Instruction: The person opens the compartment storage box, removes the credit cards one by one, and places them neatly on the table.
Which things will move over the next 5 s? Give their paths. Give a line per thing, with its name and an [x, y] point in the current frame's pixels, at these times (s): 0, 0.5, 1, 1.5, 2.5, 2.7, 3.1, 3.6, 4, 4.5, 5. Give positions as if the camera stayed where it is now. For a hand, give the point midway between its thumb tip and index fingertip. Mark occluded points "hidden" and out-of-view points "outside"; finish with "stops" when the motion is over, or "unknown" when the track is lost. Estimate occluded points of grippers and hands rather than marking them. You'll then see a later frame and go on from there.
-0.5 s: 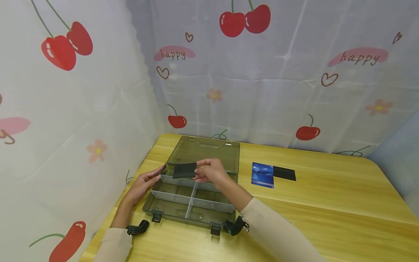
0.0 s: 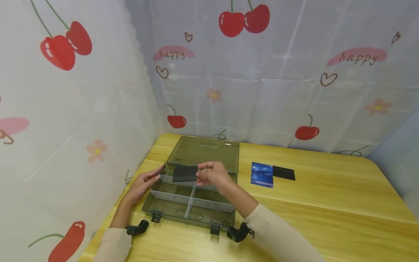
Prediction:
black card: [185, 173] [190, 177] [197, 180] [203, 181] [219, 182] [223, 181] [231, 180] [243, 177] [251, 172] [260, 169] [269, 168]
right hand: [198, 171] [203, 175] [210, 177] [216, 178] [234, 179] [237, 179] [245, 179] [257, 176] [265, 173] [274, 170] [282, 168]

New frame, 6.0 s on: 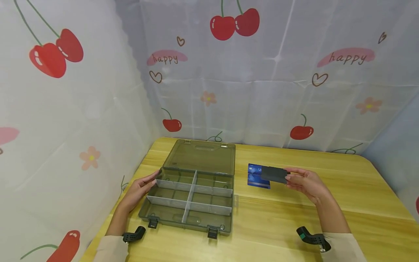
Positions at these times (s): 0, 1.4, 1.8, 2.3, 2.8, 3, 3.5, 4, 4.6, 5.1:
black card: [274, 175] [285, 184] [285, 184] stops
right hand: [286, 173] [297, 181] [296, 182] [295, 184] [298, 184] stops

